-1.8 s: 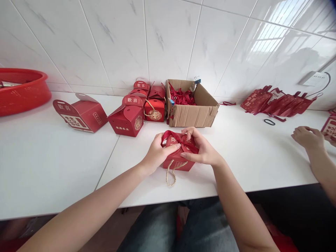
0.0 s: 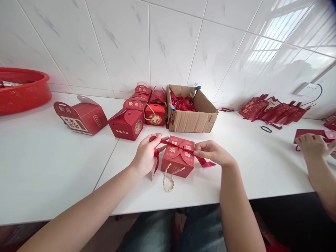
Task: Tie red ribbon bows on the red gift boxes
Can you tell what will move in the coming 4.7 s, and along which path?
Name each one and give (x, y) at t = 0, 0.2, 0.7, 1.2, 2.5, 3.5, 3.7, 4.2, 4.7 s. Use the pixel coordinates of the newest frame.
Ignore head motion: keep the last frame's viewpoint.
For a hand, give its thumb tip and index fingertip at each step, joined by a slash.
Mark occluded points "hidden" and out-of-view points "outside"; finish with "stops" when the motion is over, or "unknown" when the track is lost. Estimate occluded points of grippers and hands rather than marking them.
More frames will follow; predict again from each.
red gift box with gold rope handle: (178, 157) (178, 156) (176, 155) (177, 156) (177, 157) (172, 159) stops
red satin ribbon: (180, 148) (179, 146) (177, 145) (183, 136) (177, 139) (176, 138) (175, 138) (175, 139) (175, 142)
left hand: (164, 135)/(162, 136) (161, 136)/(158, 139) (158, 136)/(156, 132) (188, 145)/(179, 136) (165, 133)/(167, 139) (174, 136)/(169, 138) (175, 142)/(170, 135) (176, 141)/(172, 140) (174, 138)/(173, 138)
right hand: (194, 153)/(203, 159) (192, 147)/(198, 155) (193, 148)/(197, 154) (192, 140)/(185, 134) (179, 140)/(175, 143) (177, 139)/(181, 134) (176, 139)/(181, 136) (177, 140)/(180, 136) (176, 147)/(172, 136)

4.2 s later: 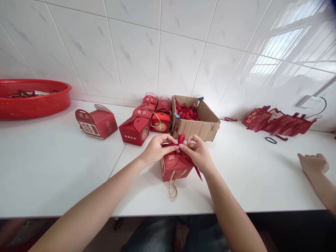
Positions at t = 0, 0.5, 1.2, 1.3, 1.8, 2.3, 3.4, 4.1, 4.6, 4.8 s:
left hand: (181, 147)/(177, 146) (179, 144)/(178, 145) (175, 145)/(178, 145) (175, 145)/(178, 145) (174, 144)/(173, 138) (177, 147)/(176, 145) (174, 145)/(176, 145) (174, 146)/(177, 145) (171, 143)/(173, 144) (171, 144)/(173, 142)
right hand: (181, 146)/(184, 143) (180, 153)/(177, 142) (180, 149)/(174, 148) (179, 149)/(173, 152) (173, 155)/(169, 156) (178, 150)/(171, 149) (191, 153)/(186, 144) (181, 145)/(180, 145) (189, 154)/(177, 151) (190, 154)/(179, 149)

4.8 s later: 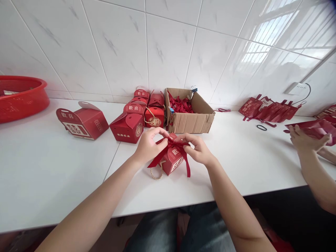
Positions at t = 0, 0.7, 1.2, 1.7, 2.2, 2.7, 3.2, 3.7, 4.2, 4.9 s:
red gift box with gold rope handle: (171, 157) (172, 160) (172, 160) (172, 164) (172, 168) (172, 169) (172, 168) (173, 167) (173, 167) (173, 159)
red satin ribbon: (171, 143) (176, 145) (175, 146) (171, 152) (172, 154) (171, 155) (173, 155) (175, 154) (176, 154) (175, 147)
left hand: (166, 139)/(168, 138) (173, 148)/(171, 147) (174, 147)/(170, 149) (174, 141)/(171, 152) (176, 145)/(168, 149) (178, 145)/(170, 151) (178, 143)/(171, 152) (176, 142)/(175, 150) (176, 141)/(178, 145) (174, 138)/(168, 145)
right hand: (187, 148)/(175, 143) (184, 145)/(179, 141) (176, 144)/(177, 141) (173, 153)/(175, 149) (174, 158)/(176, 156) (174, 155)/(174, 155) (175, 153)/(176, 155) (187, 157)/(180, 148) (187, 151)/(187, 149) (185, 149)/(188, 145)

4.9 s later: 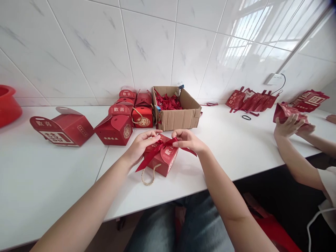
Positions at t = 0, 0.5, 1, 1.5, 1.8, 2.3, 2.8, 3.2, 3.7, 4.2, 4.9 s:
red satin ribbon: (163, 145) (162, 144) (161, 148) (163, 148) (162, 150) (161, 150) (161, 150) (164, 147) (163, 147) (160, 154) (160, 152)
left hand: (161, 136)/(156, 143) (162, 136)/(160, 143) (162, 136)/(160, 144) (162, 136)/(166, 138) (161, 135)/(166, 136) (164, 139)/(161, 145) (166, 141)/(162, 151) (165, 141)/(159, 147) (162, 138)/(158, 147) (162, 139)/(158, 148) (160, 136)/(154, 147)
right hand: (172, 145)/(176, 142) (164, 139)/(182, 141) (162, 148)/(180, 145) (163, 144)/(183, 142) (162, 149)/(182, 144) (162, 149)/(181, 144) (163, 148)/(180, 147) (165, 143)/(180, 143) (163, 142)/(180, 144) (162, 150)/(178, 149) (161, 149)/(177, 150)

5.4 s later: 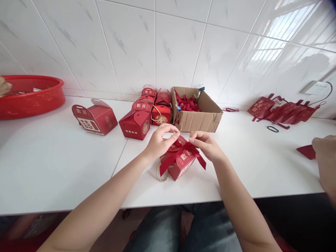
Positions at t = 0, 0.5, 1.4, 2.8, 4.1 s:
red gift box with gold rope handle: (177, 160) (182, 161) (184, 164) hidden (277, 120)
red satin ribbon: (183, 148) (189, 148) (190, 149) hidden (279, 114)
left hand: (180, 135)/(179, 136) (188, 149)/(185, 149) (189, 151)/(187, 151) (190, 154)/(188, 140) (167, 144)/(170, 135)

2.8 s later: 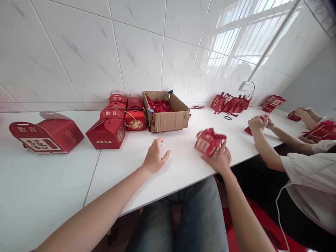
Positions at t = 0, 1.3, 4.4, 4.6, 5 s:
red gift box with double-happiness print: (50, 135) (50, 135) (112, 136) (112, 135) (114, 133)
red satin ribbon: hidden hidden (188, 69) (193, 88) (200, 110)
left hand: (169, 151)/(165, 140) (146, 148)/(148, 139) (115, 142)/(88, 126) (111, 141)/(83, 125) (109, 140)/(82, 122)

